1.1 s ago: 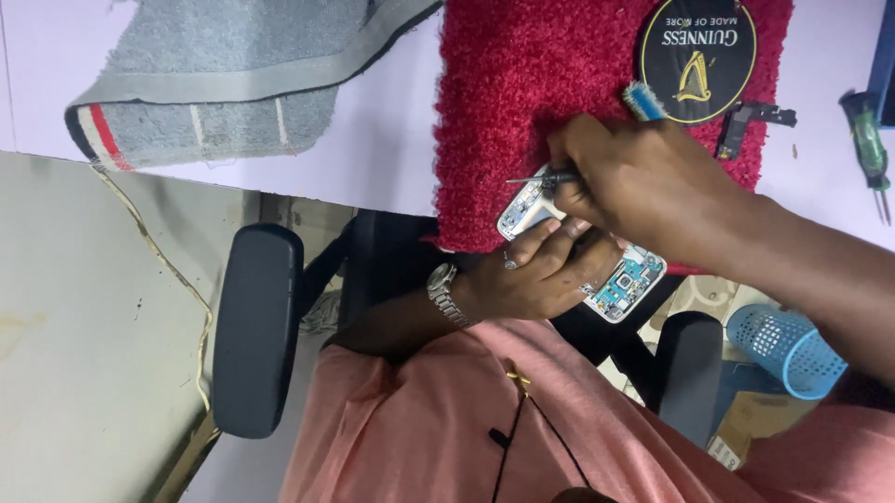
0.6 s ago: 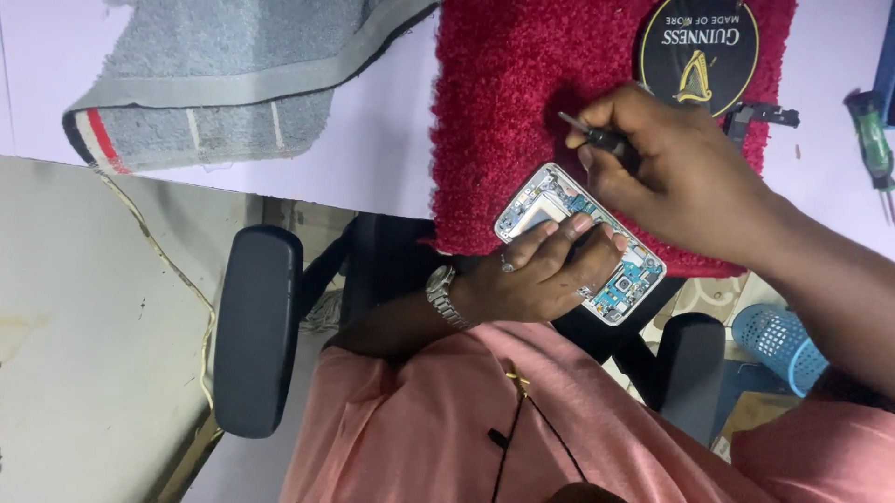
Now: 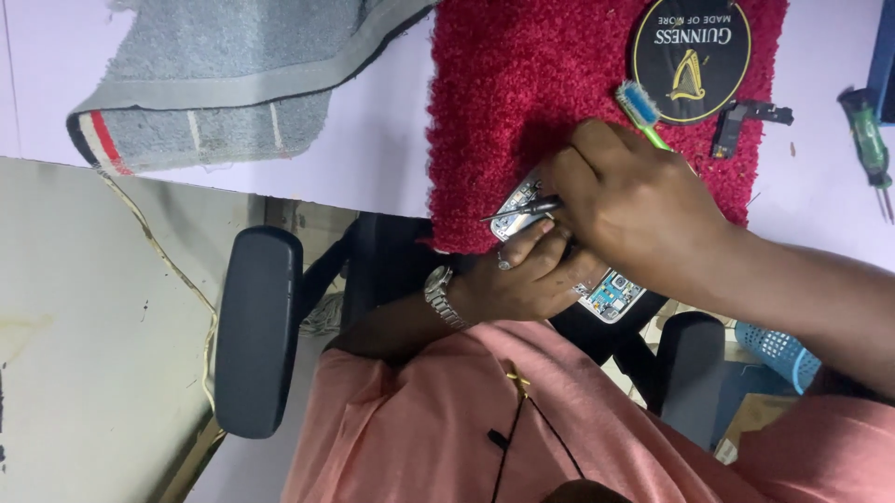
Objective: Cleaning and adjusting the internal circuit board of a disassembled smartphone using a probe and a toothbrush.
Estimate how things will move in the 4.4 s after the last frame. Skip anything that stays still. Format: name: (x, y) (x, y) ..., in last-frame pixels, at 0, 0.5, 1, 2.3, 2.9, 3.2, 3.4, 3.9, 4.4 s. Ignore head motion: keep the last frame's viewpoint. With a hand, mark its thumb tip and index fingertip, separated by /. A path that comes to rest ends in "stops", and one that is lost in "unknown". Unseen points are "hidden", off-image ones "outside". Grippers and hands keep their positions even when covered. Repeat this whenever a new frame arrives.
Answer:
small black-handled metal probe: (533, 207) (547, 190) (591, 183) (594, 197) (594, 196) (592, 186) (591, 176) (595, 186) (593, 186)
left hand: (594, 267)/(607, 246) (599, 265)/(616, 242) (604, 257)/(618, 238) (599, 271)/(610, 243) (598, 268)/(607, 244) (604, 261)/(615, 240) (608, 252)/(614, 238) (602, 257)/(615, 237) (599, 265)/(615, 238)
right hand: (575, 170)/(565, 174) (561, 184)/(567, 168) (577, 185)/(573, 174) (613, 223)/(596, 174) (609, 217)/(597, 177) (614, 203)/(593, 175) (615, 194)/(595, 172) (617, 202)/(598, 170) (610, 204)/(600, 172)

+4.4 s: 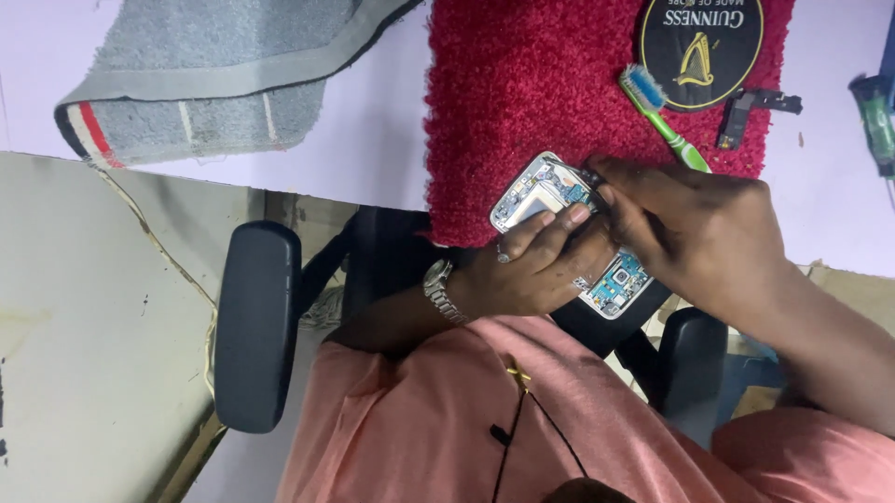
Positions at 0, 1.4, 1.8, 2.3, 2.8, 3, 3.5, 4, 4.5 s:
left hand: (597, 260)/(613, 233) (605, 262)/(608, 234) (605, 260)/(610, 234) (600, 262)/(609, 235) (595, 262)/(610, 233) (602, 260)/(612, 232) (602, 262)/(614, 231) (598, 262)/(610, 235) (593, 270)/(600, 246)

